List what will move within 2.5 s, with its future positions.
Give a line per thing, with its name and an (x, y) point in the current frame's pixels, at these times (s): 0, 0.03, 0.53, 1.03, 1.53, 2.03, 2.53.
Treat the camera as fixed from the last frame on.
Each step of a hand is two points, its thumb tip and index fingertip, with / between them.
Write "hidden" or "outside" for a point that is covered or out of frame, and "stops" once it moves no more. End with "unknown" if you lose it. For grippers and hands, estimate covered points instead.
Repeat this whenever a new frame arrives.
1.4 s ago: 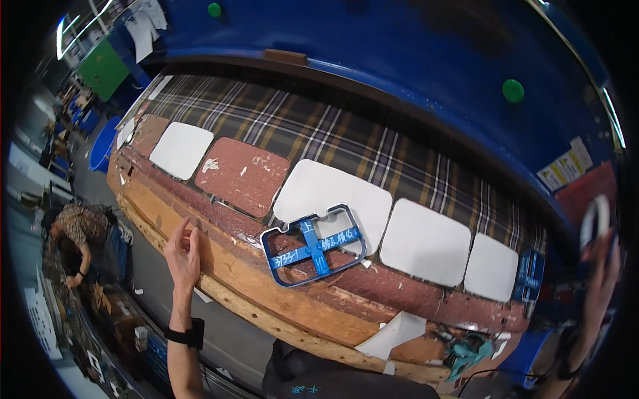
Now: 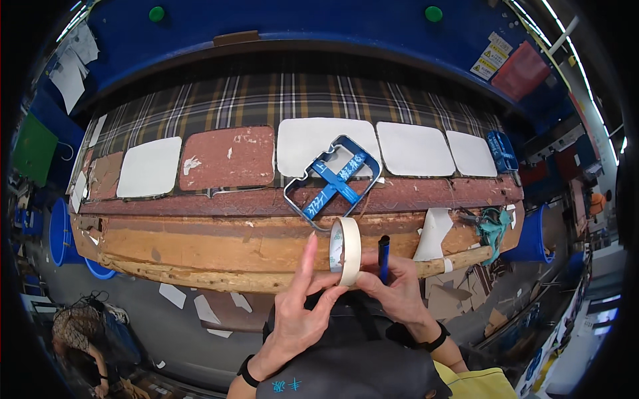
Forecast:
roll of cream masking tape: (345, 251) (347, 251) (351, 240) (346, 242) (353, 237) (352, 242) (338, 263)
blue marker pen with black cap: (383, 258) (385, 259) (360, 285) (357, 282) (346, 285) (335, 292) (360, 267)
left hand: (343, 289)/(304, 234) (342, 288)/(307, 235) (330, 265)/(298, 217) (341, 269)/(310, 217) (333, 273)/(318, 239) (330, 273)/(298, 240) (327, 266)/(298, 224)
right hand: (355, 278)/(347, 265) (353, 280)/(348, 265) (359, 279)/(352, 267) (354, 278)/(348, 266) (354, 282)/(351, 267) (356, 285)/(349, 272) (345, 283)/(337, 282)

